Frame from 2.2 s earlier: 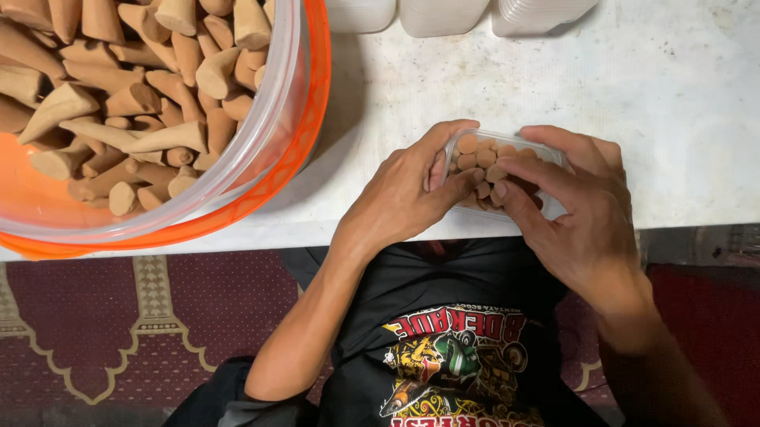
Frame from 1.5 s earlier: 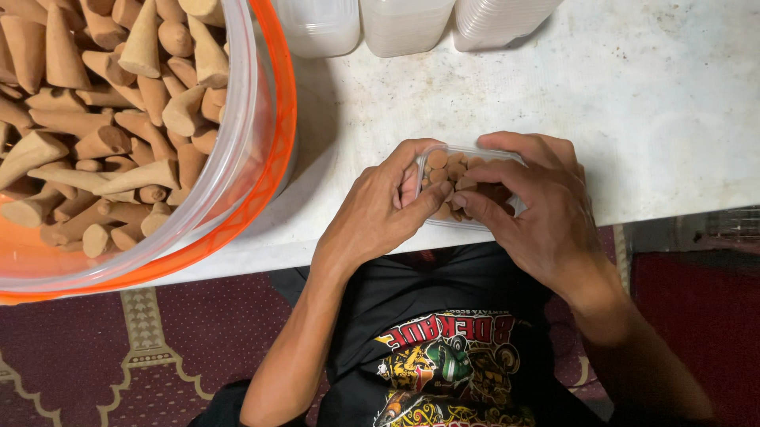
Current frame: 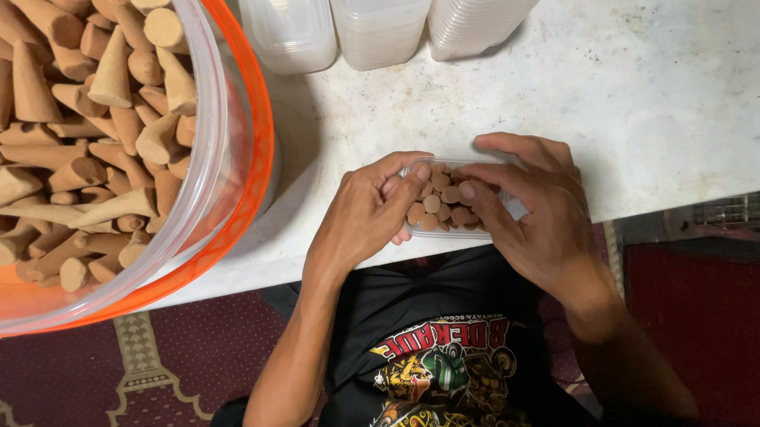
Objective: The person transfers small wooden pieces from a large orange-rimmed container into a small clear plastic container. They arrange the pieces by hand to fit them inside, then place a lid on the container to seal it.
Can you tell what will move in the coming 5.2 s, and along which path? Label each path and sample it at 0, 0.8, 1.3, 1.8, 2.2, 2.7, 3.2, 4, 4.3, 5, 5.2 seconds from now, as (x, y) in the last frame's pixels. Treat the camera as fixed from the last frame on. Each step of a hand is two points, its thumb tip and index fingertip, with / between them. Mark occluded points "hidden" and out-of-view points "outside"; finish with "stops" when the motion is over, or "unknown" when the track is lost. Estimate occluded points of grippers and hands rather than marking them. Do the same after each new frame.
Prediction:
left hand: (420, 167)/(436, 169) (419, 172)/(429, 177) (451, 193)/(421, 161) (450, 204)/(436, 172) (438, 214)/(442, 174) (438, 209)/(438, 171) (434, 208)/(437, 172) (436, 204)/(433, 176) (434, 202)/(434, 174) (421, 196)/(433, 169) (414, 196)/(430, 172)
right hand: (471, 184)/(463, 171) (457, 196)/(449, 182) (470, 195)/(466, 177) (483, 187)/(482, 173) (464, 203)/(455, 183) (471, 201)/(465, 170) (469, 211)/(455, 182) (477, 215)/(447, 193) (461, 204)/(449, 183) (459, 209)/(454, 193) (457, 210)/(449, 195)

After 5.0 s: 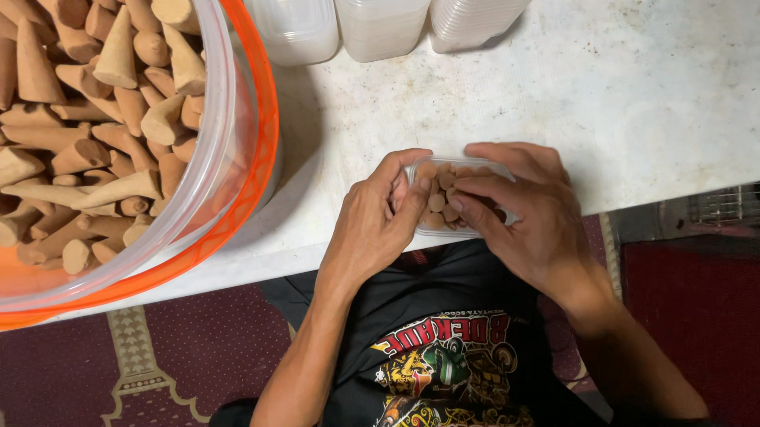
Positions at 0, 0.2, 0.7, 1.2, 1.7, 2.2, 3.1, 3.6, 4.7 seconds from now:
small clear plastic container of wooden cones: (457, 196) (457, 195) (455, 186) (456, 182) (458, 184) (460, 184) (459, 186) (454, 175) (454, 171)
left hand: (420, 186)/(431, 160) (414, 187)/(429, 164) (409, 190)/(419, 161) (444, 206)/(426, 158) (442, 216)/(431, 159) (445, 194)/(434, 147) (431, 195)/(437, 154) (429, 185)/(430, 143) (428, 184)/(424, 146)
right hand: (458, 199)/(453, 184) (456, 201)/(447, 186) (479, 190)/(498, 130) (477, 190)/(491, 130) (460, 205)/(491, 129) (463, 208)/(495, 132) (464, 205)/(491, 137) (460, 186)/(458, 168) (475, 191)/(473, 180)

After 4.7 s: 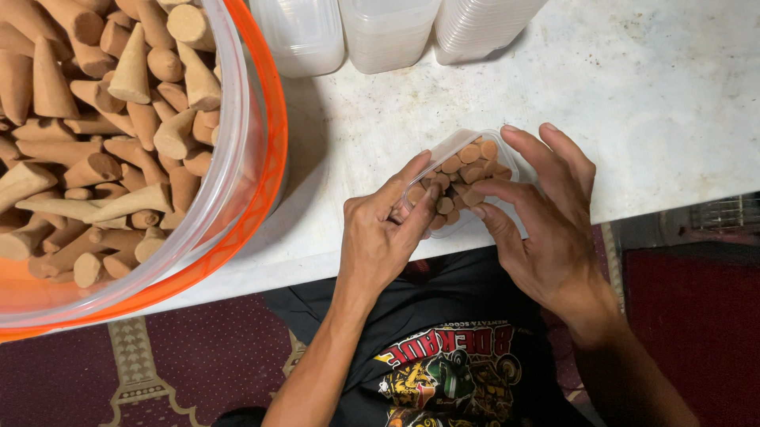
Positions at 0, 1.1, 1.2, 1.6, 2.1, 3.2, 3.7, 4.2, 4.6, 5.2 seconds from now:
small clear plastic container of wooden cones: (458, 180) (455, 180) (456, 180) (457, 179) (462, 180) (468, 185) (464, 187) (458, 204) stops
left hand: (433, 194)/(429, 156) (433, 200)/(428, 159) (433, 202)/(428, 159) (433, 199)/(430, 158) (435, 198)/(430, 159) (444, 215)/(441, 166) (454, 204)/(437, 155) (436, 175)/(442, 166) (460, 174)/(454, 156) (475, 188)/(471, 162)
right hand: (480, 201)/(478, 190) (476, 207)/(472, 196) (472, 202)/(468, 193) (465, 195)/(462, 186) (469, 200)/(504, 129) (467, 207)/(493, 129) (481, 213)/(499, 136) (493, 192)/(489, 154) (501, 179)/(502, 144) (498, 202)/(498, 172)

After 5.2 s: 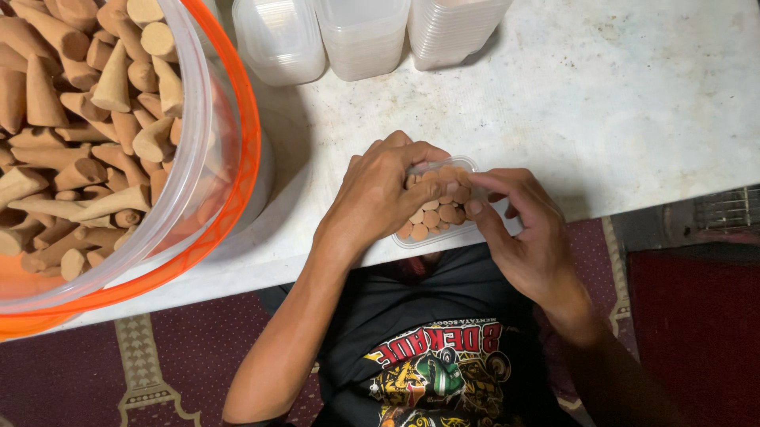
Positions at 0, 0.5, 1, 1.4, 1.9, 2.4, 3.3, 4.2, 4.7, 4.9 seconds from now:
small clear plastic container of wooden cones: (436, 205) (432, 202) (431, 197) (439, 193) (463, 182) (436, 193) (427, 196) (439, 190) (425, 194) (418, 205)
left hand: (449, 187)/(446, 163) (404, 213)/(393, 177) (403, 209)/(397, 173) (398, 174)/(408, 162) (427, 151)/(438, 139) (391, 171)/(395, 154) (415, 238)/(405, 151) (442, 191)/(441, 138) (438, 196)/(397, 167) (441, 162)/(407, 135)
right hand: (472, 200)/(471, 172) (442, 215)/(431, 200) (459, 211)/(458, 189) (478, 177)/(476, 146) (496, 158)/(494, 135) (471, 176)/(470, 154) (405, 217)/(409, 199) (472, 195)/(478, 159) (492, 178)/(491, 141) (472, 186)/(465, 156)

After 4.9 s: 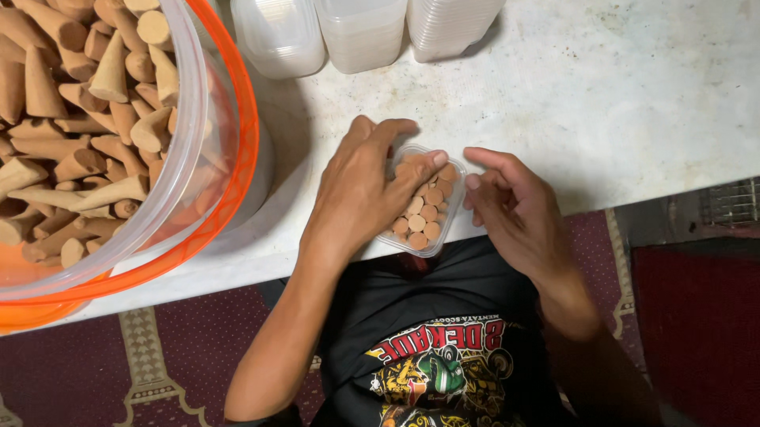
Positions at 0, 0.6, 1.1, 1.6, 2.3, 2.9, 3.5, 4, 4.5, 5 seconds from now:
small clear plastic container of wooden cones: (420, 202) (417, 202) (421, 177) stops
clear rectangular plastic lid: (360, 8) (360, 8) (360, 8) (360, 8) (360, 8) outside outside (438, 109) (437, 131) (455, 167)
left hand: (443, 157)/(409, 132) (395, 160)/(384, 172) (387, 139)/(379, 133) (348, 92)/(323, 54) (345, 42)/(317, 12) (339, 35)/(311, 3) (320, 33)/outside (360, 93)/(362, 67) (370, 94)/(384, 76) (409, 122)/(425, 124)
right hand: (475, 182)/(467, 152) (449, 203)/(448, 175) (467, 170)/(461, 159) (394, 98)/(385, 90) (356, 13)/(364, 34) (351, 13)/(359, 40) (392, 40)/(383, 49) (505, 130)/(492, 128) (478, 158)/(514, 86) (434, 217)/(462, 151)

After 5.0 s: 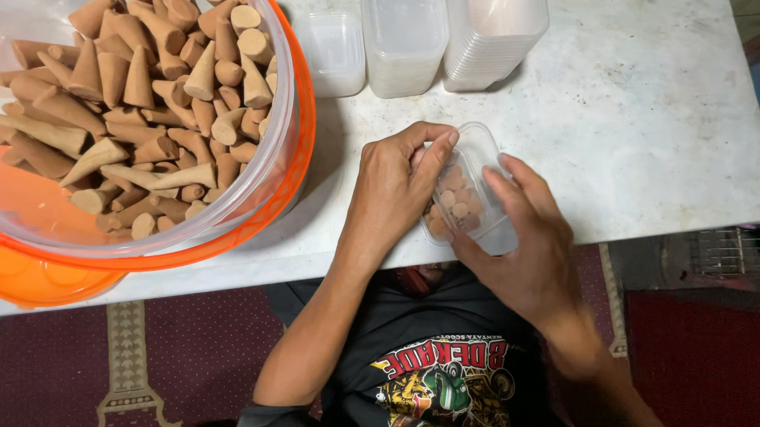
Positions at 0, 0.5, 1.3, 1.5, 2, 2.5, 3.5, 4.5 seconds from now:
small clear plastic container of wooden cones: (452, 202) (443, 198) (458, 200) (459, 200) (472, 194) (476, 190) (483, 189) (569, 145)
clear rectangular plastic lid: (474, 190) (446, 200) (459, 201) (460, 201) (464, 195) (469, 192) (476, 191) (553, 142)
left hand: (447, 141)/(458, 145) (420, 154)/(423, 176) (437, 147)/(446, 156) (434, 157)/(443, 162) (429, 176)/(440, 165) (436, 168)/(446, 147) (470, 189)/(481, 154) (554, 152)/(526, 111)
right hand: (456, 230)/(487, 172) (429, 245)/(458, 192) (450, 239)/(483, 185) (449, 235)/(482, 181) (476, 221)/(496, 157) (509, 168)/(496, 143) (512, 172)/(496, 145) (547, 189)/(588, 152)

